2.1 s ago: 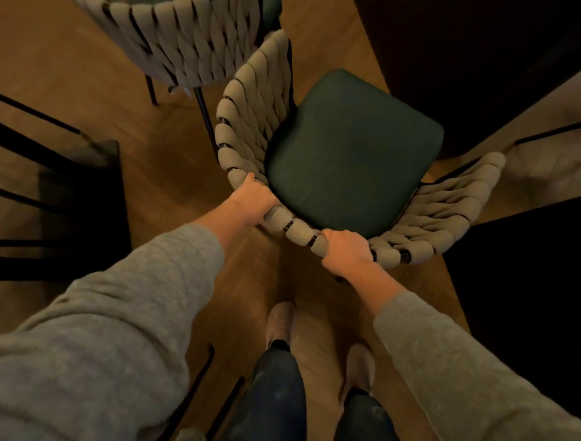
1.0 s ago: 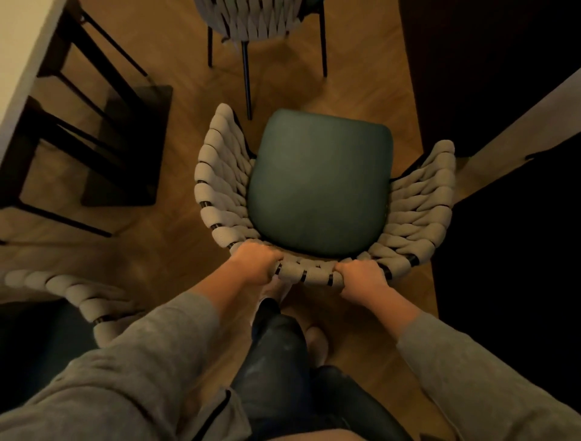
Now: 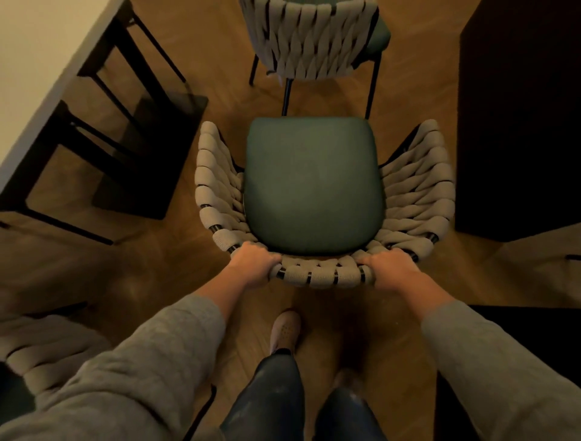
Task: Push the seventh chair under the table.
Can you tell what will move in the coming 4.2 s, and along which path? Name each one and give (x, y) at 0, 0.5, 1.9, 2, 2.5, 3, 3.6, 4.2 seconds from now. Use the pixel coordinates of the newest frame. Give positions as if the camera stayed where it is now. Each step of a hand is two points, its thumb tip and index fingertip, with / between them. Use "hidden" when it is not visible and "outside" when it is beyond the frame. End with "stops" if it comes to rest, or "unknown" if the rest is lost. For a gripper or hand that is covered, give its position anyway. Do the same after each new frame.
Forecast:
woven chair with green seat: (316, 193) (312, 208) (213, 227) (203, 224) (180, 209) (177, 203) (171, 198) (146, 184)
left hand: (271, 270)/(277, 259) (296, 308)/(303, 287) (264, 315)/(262, 306) (252, 310)/(251, 298) (222, 283)/(208, 261) (210, 274)/(207, 256) (208, 265)/(205, 246) (177, 229)/(176, 218)
right hand: (370, 278)/(355, 263) (396, 293)/(382, 283) (317, 230)/(302, 232) (304, 222)/(290, 225) (270, 192)/(259, 197) (262, 180)/(254, 186) (250, 164)/(240, 174) (215, 140)/(208, 151)

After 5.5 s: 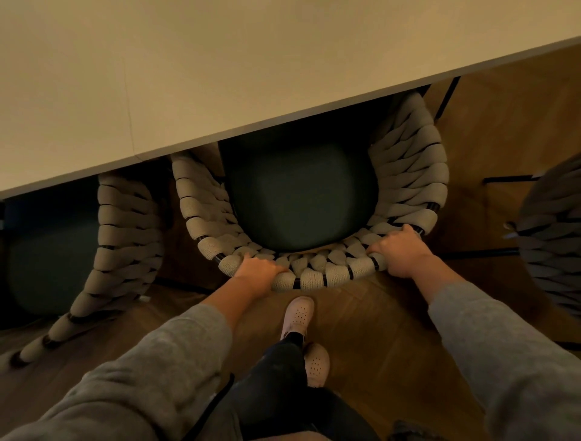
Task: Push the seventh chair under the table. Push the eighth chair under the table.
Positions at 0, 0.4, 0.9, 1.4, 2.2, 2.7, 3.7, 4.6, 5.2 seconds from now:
woven chair with green seat: (304, 186) (341, 191) stops
woven chair with green seat: (554, 235) (554, 235) outside outside outside outside outside outside outside
left hand: (273, 284)/(288, 264) (375, 250)/(366, 224) (580, 230)/outside outside outside outside outside (533, 376)/(551, 367) outside
right hand: (383, 259)/(367, 251) (420, 256)/(438, 206) outside outside outside outside outside outside outside

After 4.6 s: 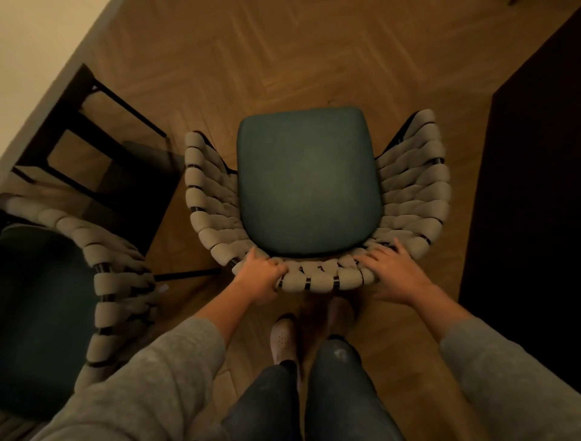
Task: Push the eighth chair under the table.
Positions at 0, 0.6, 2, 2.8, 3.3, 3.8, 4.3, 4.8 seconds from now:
woven chair with green seat: (311, 191) (321, 169) (313, 159) (258, 150) (210, 138) (180, 123) (148, 124) (146, 125)
left hand: (277, 287)/(286, 264) (297, 250)/(302, 234) (363, 234)/(354, 223) (319, 210)/(307, 186) (267, 180)/(261, 169) (229, 159)/(225, 150) (180, 163)/(179, 150) (178, 167)/(176, 152)
right hand: (366, 291)/(352, 255) (400, 229)/(383, 223) (416, 148)/(400, 157) (348, 113)/(338, 127) (293, 92)/(286, 105) (255, 78)/(250, 91) (213, 79)/(206, 93) (211, 81)/(206, 93)

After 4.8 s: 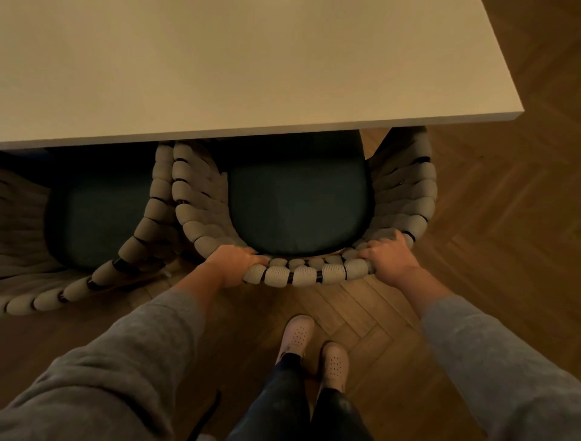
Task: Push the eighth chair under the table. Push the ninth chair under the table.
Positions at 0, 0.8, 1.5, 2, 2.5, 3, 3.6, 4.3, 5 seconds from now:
woven chair with green seat: (301, 198) (288, 195) (288, 195) hidden hidden hidden hidden hidden hidden
left hand: (251, 275)/(272, 258) (412, 206)/(403, 200) (533, 66)/(514, 49) outside outside outside outside outside outside
right hand: (370, 262)/(356, 257) (466, 210)/(461, 185) (564, 83)/(550, 56) outside outside outside outside outside outside

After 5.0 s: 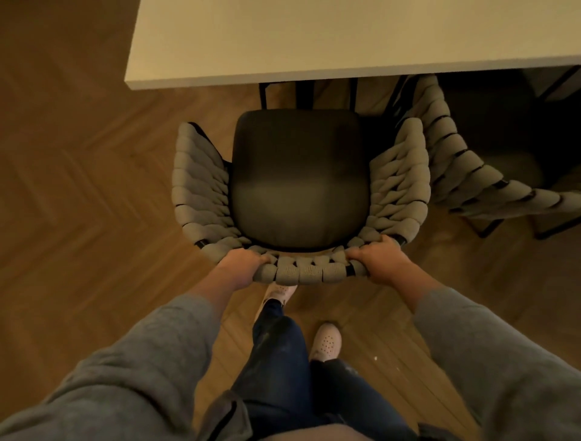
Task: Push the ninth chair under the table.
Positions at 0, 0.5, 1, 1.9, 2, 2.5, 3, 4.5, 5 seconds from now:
woven chair with dark grey seat: (300, 188) (286, 178) (278, 162) (276, 158) (277, 159) (269, 157) (252, 163) stops
woven chair with dark grey seat: (504, 145) (504, 145) (504, 145) (504, 145) (504, 145) (504, 145) (504, 145) (506, 157) (503, 149)
left hand: (255, 268)/(272, 252) (238, 252)/(254, 238) (235, 230)/(248, 217) (232, 218)/(243, 207) (232, 218)/(244, 206) (288, 227)/(282, 203) (472, 190)/(477, 152) (504, 217)/(509, 209) (502, 202)/(509, 193)
right hand: (360, 265)/(346, 257) (337, 244)/(329, 238) (332, 216)/(321, 214) (324, 212)/(315, 208) (324, 214)/(316, 208) (337, 208)/(323, 179) (530, 204)/(534, 159) outside outside

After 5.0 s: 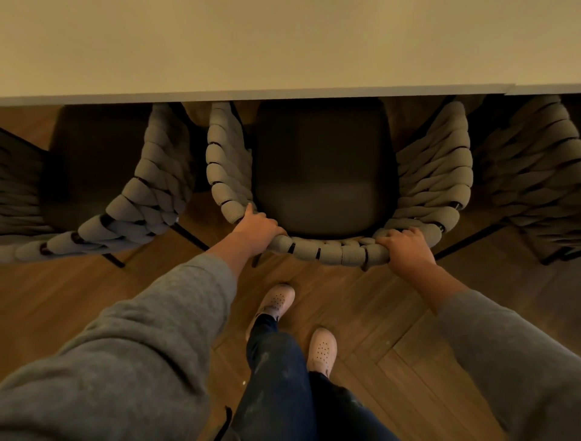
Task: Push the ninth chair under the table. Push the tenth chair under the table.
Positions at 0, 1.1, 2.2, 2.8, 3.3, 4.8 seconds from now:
woven chair with dark grey seat: (327, 177) (324, 176) (312, 174) stops
woven chair with dark grey seat: (540, 173) (540, 173) (540, 173) (522, 178) (516, 177) (493, 180)
left hand: (269, 241)/(287, 231) (266, 233)/(282, 220) outside outside outside outside
right hand: (379, 258)/(371, 241) (378, 238)/(367, 224) outside outside outside outside

